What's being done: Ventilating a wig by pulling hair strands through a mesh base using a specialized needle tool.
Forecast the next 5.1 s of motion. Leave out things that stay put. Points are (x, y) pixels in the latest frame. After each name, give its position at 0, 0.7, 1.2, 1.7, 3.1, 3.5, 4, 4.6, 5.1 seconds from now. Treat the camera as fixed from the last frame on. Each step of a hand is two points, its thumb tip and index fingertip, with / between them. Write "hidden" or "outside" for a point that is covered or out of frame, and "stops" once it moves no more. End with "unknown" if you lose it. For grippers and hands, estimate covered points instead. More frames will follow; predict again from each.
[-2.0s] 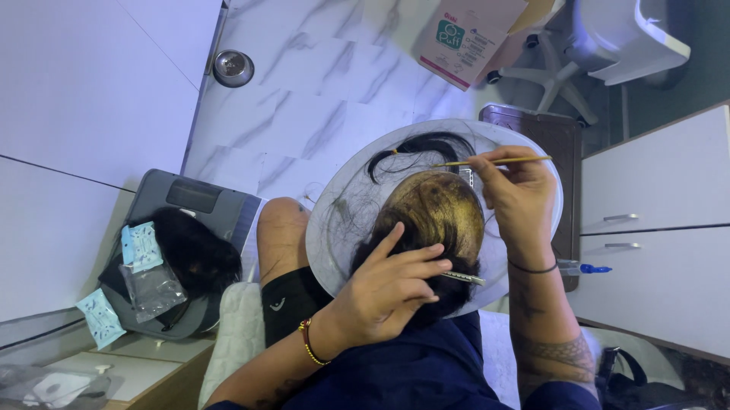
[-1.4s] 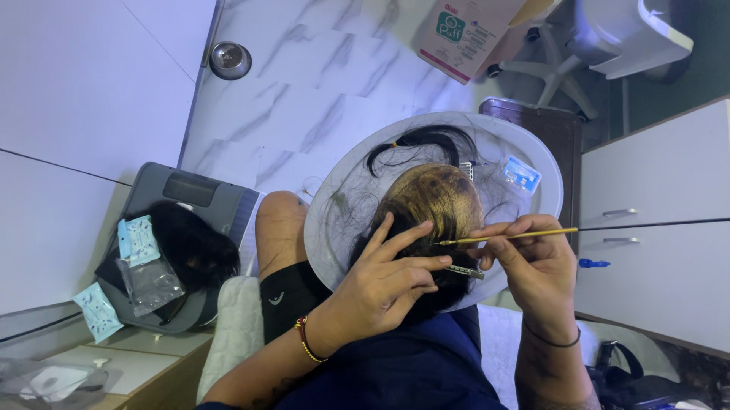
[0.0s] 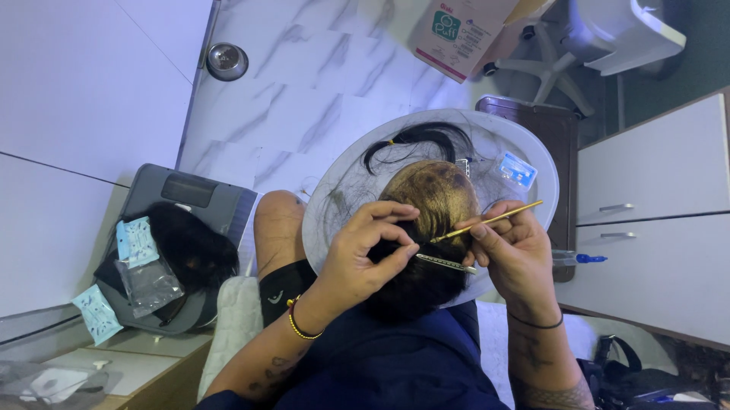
gold-handled ventilating needle: (488, 221) (493, 217) (503, 234) (527, 176) (494, 223) (486, 226) (487, 225) (490, 223) (494, 226)
left hand: (415, 247)/(409, 243) (409, 234)/(406, 239) (417, 236)/(414, 240) (415, 245)/(412, 248) (428, 280)/(426, 286) (427, 281)/(426, 285) (409, 242)/(403, 238) (405, 234)/(403, 239) (415, 239)/(410, 243)
right hand: (476, 225)/(491, 213) (482, 222)/(498, 210) (489, 232)/(505, 227) (503, 174)/(523, 174) (487, 228)/(501, 222) (478, 230)/(491, 225) (479, 226)/(492, 218) (482, 224)/(497, 216) (487, 227)/(502, 218)

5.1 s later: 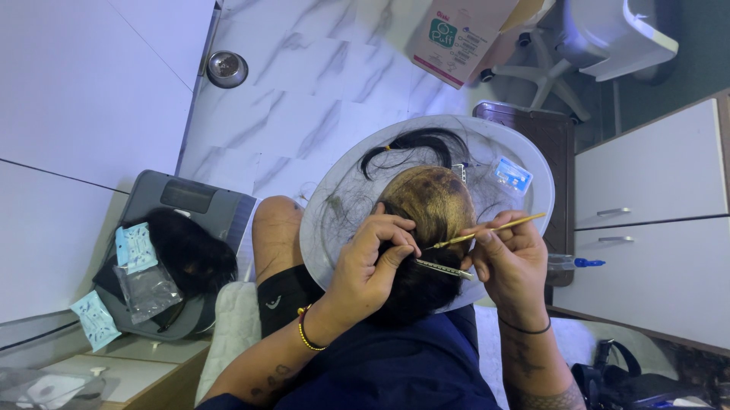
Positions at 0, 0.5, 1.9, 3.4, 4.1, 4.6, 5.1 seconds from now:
gold-handled ventilating needle: (489, 230) (501, 239) (498, 237) (483, 233) (492, 238) (496, 231) (481, 167)
left hand: (410, 244)/(406, 248) (409, 243)/(406, 246) (425, 285)/(420, 291) (406, 246)/(401, 245) (412, 247)/(409, 250) (401, 244)/(399, 249) (375, 249)/(372, 249)
right hand: (482, 231)/(497, 222) (490, 238)/(504, 234) (486, 241)/(504, 237) (472, 238)/(485, 228) (480, 240)/(494, 232) (481, 233)/(498, 228) (458, 169)/(475, 169)

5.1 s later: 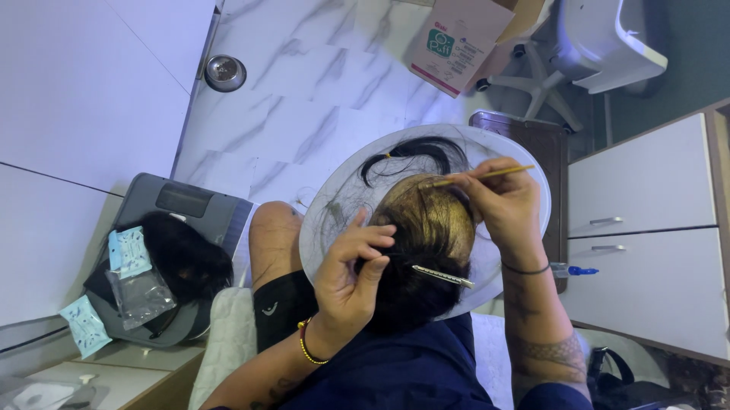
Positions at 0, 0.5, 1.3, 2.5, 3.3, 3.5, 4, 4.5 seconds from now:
gold-handled ventilating needle: (484, 175) (504, 245) (494, 185) (504, 262) (488, 243) (485, 246) (485, 245) (493, 243)
left hand: (382, 256)/(378, 256) (394, 255)/(392, 256) (437, 306)/(437, 304) (429, 301)/(426, 307) (423, 288)/(418, 286) (415, 260)/(410, 256) (411, 250)/(409, 255) (424, 251)/(419, 255)
right hand: (461, 177)/(478, 178) (492, 245)/(504, 243) (464, 180)/(472, 181) (487, 262)/(505, 261) (481, 246)/(490, 240) (478, 247)/(489, 239) (480, 246)/(490, 239) (488, 244)/(501, 238)

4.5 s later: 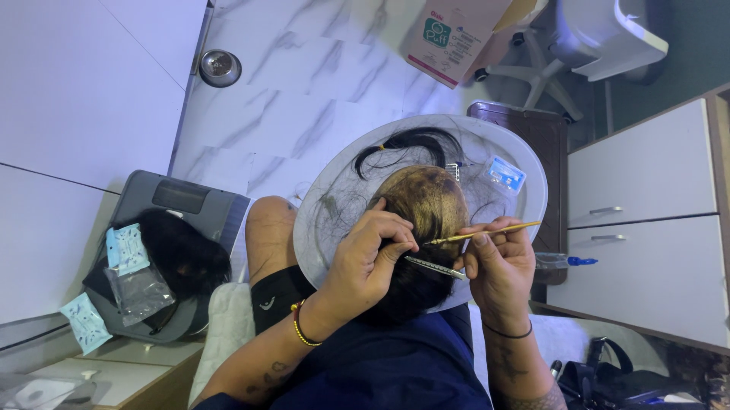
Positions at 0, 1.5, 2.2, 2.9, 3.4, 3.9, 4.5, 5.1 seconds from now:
gold-handled ventilating needle: (485, 232) (498, 160) (550, 215) (565, 226) (571, 231) (578, 251) (523, 270) (428, 306)
left hand: (412, 240)/(407, 245) (440, 276)/(435, 280) outside/(524, 406) (271, 130)/(276, 132) (182, 89)/(190, 68) (305, 182)/(303, 172) (423, 300)/(419, 294) (383, 324)/(387, 328)
right hand: (480, 233)/(493, 227) (489, 155)/(501, 161) (548, 208)/(555, 218) (563, 219)/(566, 228) (569, 223)/(575, 231) (610, 241)/(579, 243) (501, 295)/(483, 265) (400, 325)/(399, 324)

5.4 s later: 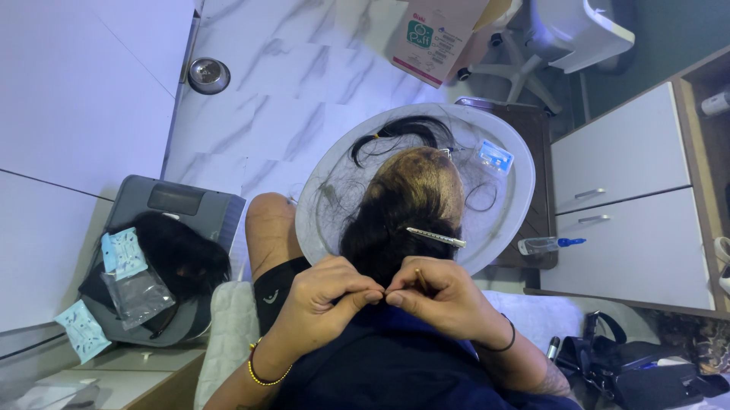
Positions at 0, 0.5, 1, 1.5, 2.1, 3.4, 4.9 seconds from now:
gold-handled ventilating needle: (420, 280) (424, 303) (446, 328) (434, 326) hidden hidden (497, 227)
long silver hair clip: (436, 237) (436, 237) (436, 237) (436, 237) (439, 235) (482, 189) (479, 181)
metal comb: (445, 154) (445, 154) (445, 154) (445, 154) (445, 154) (445, 154) (444, 205)
left hand: (379, 293)/(381, 296) (361, 302)/(365, 307) (355, 317)/(358, 269) (406, 305)/(410, 299) (418, 262)/(419, 261) (436, 262)/(443, 259) (370, 277)/(370, 274)
right hand: (391, 297)/(393, 297) (416, 303)/(407, 306) (427, 301)/(413, 293) (424, 303)/(413, 297) (460, 238)/(459, 239) (466, 197)/(481, 183) (497, 194)/(492, 199)

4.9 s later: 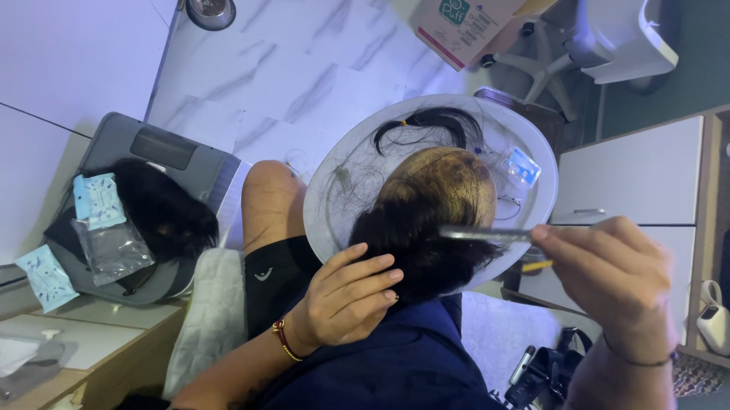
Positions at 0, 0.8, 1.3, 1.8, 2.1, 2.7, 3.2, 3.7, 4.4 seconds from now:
gold-handled ventilating needle: (536, 265) (606, 214) (569, 223) (483, 240) (590, 178) (543, 309) (499, 290) (516, 270) (539, 244)
metal comb: (488, 235) (566, 148) (540, 169) (446, 199) (528, 123) (492, 269) (441, 258) (482, 181) (486, 199)
left hand: (390, 296)/(392, 295) (378, 284)/(377, 285) (358, 269)/(355, 271) (352, 271)/(348, 272) (340, 265)/(336, 266) (339, 255)/(336, 257) (332, 254)/(329, 255) (332, 255)/(331, 254) (328, 237)/(328, 235)
right hand: (543, 229)/(537, 234) (619, 178)/(598, 187) (583, 193)/(568, 195) (512, 202)/(497, 196) (600, 120)/(581, 136) (561, 288)/(532, 270) (514, 264)/(494, 240) (544, 180)/(521, 189) (543, 198)/(533, 190)

